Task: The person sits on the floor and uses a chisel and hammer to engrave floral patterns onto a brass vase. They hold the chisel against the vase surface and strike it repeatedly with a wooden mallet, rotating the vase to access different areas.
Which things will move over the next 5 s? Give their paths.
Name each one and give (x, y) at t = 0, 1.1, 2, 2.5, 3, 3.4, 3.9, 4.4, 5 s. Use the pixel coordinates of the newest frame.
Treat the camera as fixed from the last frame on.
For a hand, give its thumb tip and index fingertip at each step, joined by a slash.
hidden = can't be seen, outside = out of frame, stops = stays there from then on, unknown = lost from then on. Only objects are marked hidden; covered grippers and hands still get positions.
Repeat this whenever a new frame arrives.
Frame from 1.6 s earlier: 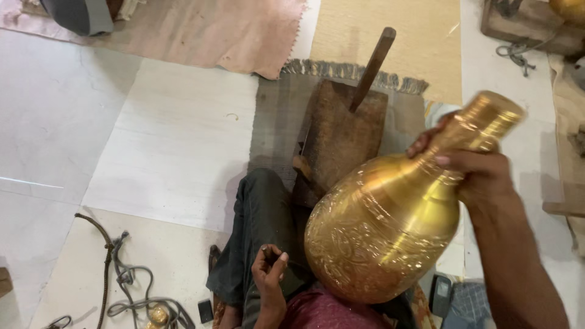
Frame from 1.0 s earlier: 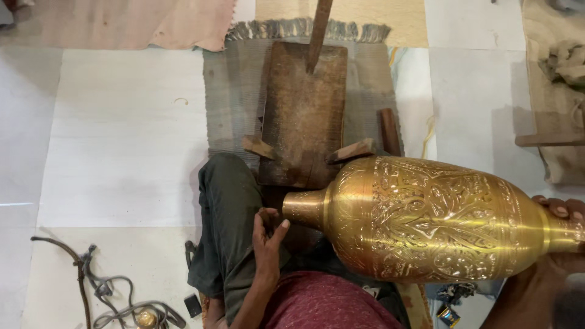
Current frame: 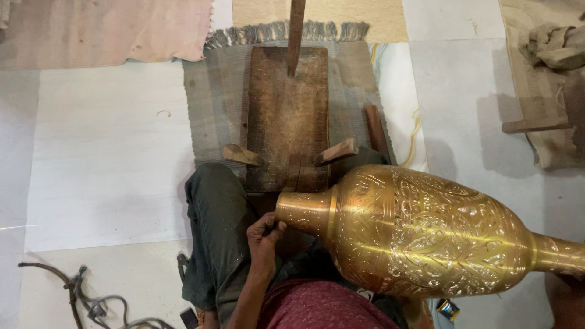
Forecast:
engraved brass vase: (422, 230) (326, 218) (320, 234) (315, 234) (312, 231) (324, 212) (279, 193) (277, 198) (282, 195)
metal engraving chisel: hidden (140, 215) (168, 274) (164, 279) (162, 274) hidden hidden hidden hidden
left hand: (287, 215)/(288, 213) (178, 196)/(174, 191) (185, 286)/(188, 281) (185, 288)/(188, 281) (190, 279)/(184, 278) (213, 297)/(209, 292) outside/(222, 317) outside/(280, 323) outside
right hand: outside/(574, 240) (411, 207)/(414, 230) (400, 185)/(401, 187) (440, 194)/(420, 181) (409, 199)/(391, 185) (415, 143)/(408, 138) (285, 55)/(294, 55) (262, 102)/(275, 114) (277, 92)/(283, 79)

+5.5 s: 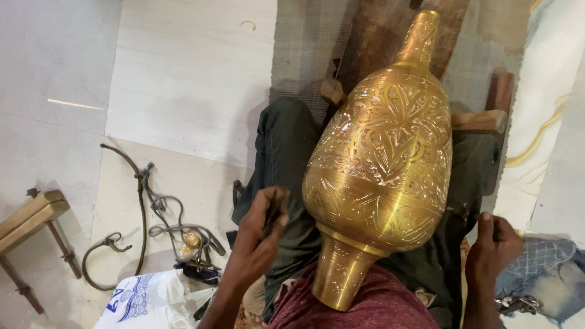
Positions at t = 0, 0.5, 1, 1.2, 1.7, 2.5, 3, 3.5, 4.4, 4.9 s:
metal engraving chisel: (273, 212) (369, 175) (365, 177) (381, 186) (398, 209) (391, 256) (388, 257) (380, 254) (389, 254) (393, 252)
wooden stick mallet: (498, 106) (487, 136) (482, 146) (484, 166) (517, 248) (505, 318) outside (564, 317) outside outside
left hand: (287, 215)/(286, 202) (347, 199)/(368, 167) (349, 204)/(368, 166) (341, 218)/(386, 171) (362, 229)/(403, 193) (377, 253)/(386, 250) (373, 254)/(380, 249) (366, 249)/(376, 244) (376, 248)/(383, 247) (371, 242)/(384, 241)
right hand: (488, 206)/(480, 210) (479, 179)/(497, 162) (484, 165)/(493, 163) (496, 178)/(492, 176) (478, 261)/(487, 265) (539, 305)/(555, 313) outside outside outside outside

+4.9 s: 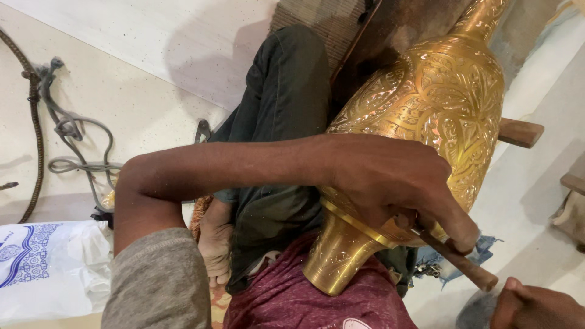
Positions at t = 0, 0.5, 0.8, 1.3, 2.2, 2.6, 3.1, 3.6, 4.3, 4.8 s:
metal engraving chisel: (455, 259) (457, 258) (452, 259) (455, 261) (457, 255) (461, 254) (463, 251) (477, 247) (463, 265) (463, 263)
wooden stick mallet: (548, 313) (549, 318) (520, 307) (546, 316) (531, 306) (550, 311) (545, 315) (521, 262) (526, 323) (519, 318)
left hand: (416, 238)/(452, 246) (419, 245)/(452, 250) (419, 246)/(452, 252) (420, 243)/(448, 251) (424, 236)/(445, 240) (426, 240)/(448, 233) (420, 228)/(461, 236) (433, 250)/(478, 240) (426, 241)/(441, 244) (423, 233)/(444, 245)
right hand: (503, 282)/(506, 293) (509, 278)/(516, 289) (506, 277)/(513, 292) (515, 288)/(519, 302) (505, 280)/(513, 299) (503, 277)/(515, 295) (495, 276)/(505, 286) (449, 274)/(464, 274) (492, 290)/(494, 306) (502, 291)/(495, 290)

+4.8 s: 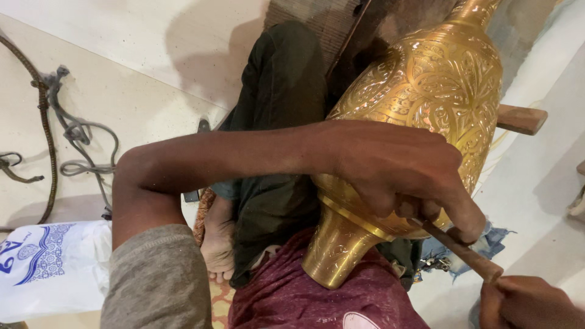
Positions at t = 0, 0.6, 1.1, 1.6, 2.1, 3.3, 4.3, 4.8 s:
metal engraving chisel: (459, 249) (459, 239) (458, 233) (458, 230) (462, 225) (488, 161) (466, 223) (479, 197)
wooden stick mallet: (530, 309) (533, 311) (544, 307) (544, 299) (555, 299) (535, 264) (541, 278) (540, 270)
left hand: (418, 222)/(438, 232) (417, 231)/(447, 224) (407, 214)/(458, 224) (411, 219)/(470, 221) (415, 223)/(469, 220) (440, 187)/(491, 168) (407, 202)/(474, 213) (408, 185)/(481, 192)
right hand: (512, 282)/(504, 281) (494, 276)/(506, 290) (485, 272)/(498, 277) (480, 279)/(500, 270) (486, 266)/(507, 266) (456, 266)/(467, 261) (470, 268)/(487, 272) (453, 261)/(465, 268)

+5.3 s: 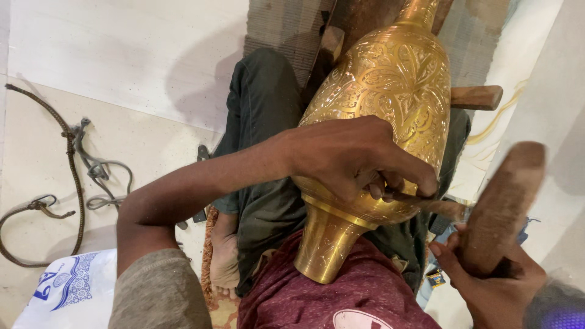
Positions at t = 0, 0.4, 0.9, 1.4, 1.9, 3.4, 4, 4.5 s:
wooden stick mallet: (500, 210) (484, 224) (533, 268) (495, 230) (537, 263) (497, 213) (487, 220) (542, 263)
left hand: (381, 211)/(430, 195) (381, 212)/(430, 196) (380, 218)/(430, 200) (379, 203)/(432, 194) (375, 204)/(427, 192) (378, 203)/(427, 189) (379, 196)/(426, 188) (373, 200)/(417, 186)
right hand: (441, 251)/(460, 236) (465, 250)/(488, 243) (463, 245)/(487, 240) (464, 250)/(480, 233) (476, 240)/(499, 242) (457, 236)/(480, 221) (471, 248)/(489, 233) (475, 245)/(494, 239)

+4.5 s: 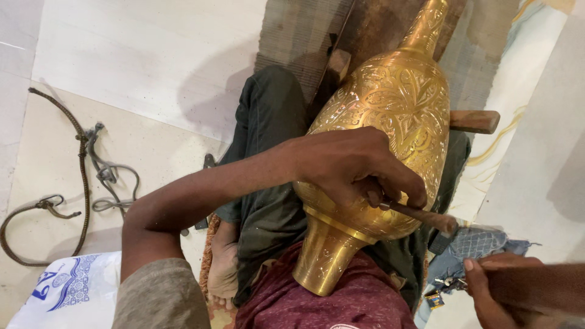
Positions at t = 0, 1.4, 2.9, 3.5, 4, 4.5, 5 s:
metal engraving chisel: (420, 216) (418, 213) (416, 209) (418, 203) (421, 203) stops
wooden stick mallet: (539, 288) (516, 267) (526, 262) (540, 281) (535, 279) (488, 231) (545, 272)
left hand: (374, 217)/(416, 205) (374, 214)/(418, 204) (369, 202)/(419, 199) (368, 198)/(425, 193) (380, 195)/(431, 192) (368, 195)/(429, 191) (369, 195)/(428, 190)
right hand: (474, 266)/(492, 261) (479, 261)/(492, 260) (475, 255)/(491, 271) (481, 250)/(497, 257) (485, 251)/(499, 259) (480, 267)/(496, 259) (486, 253)/(499, 261)

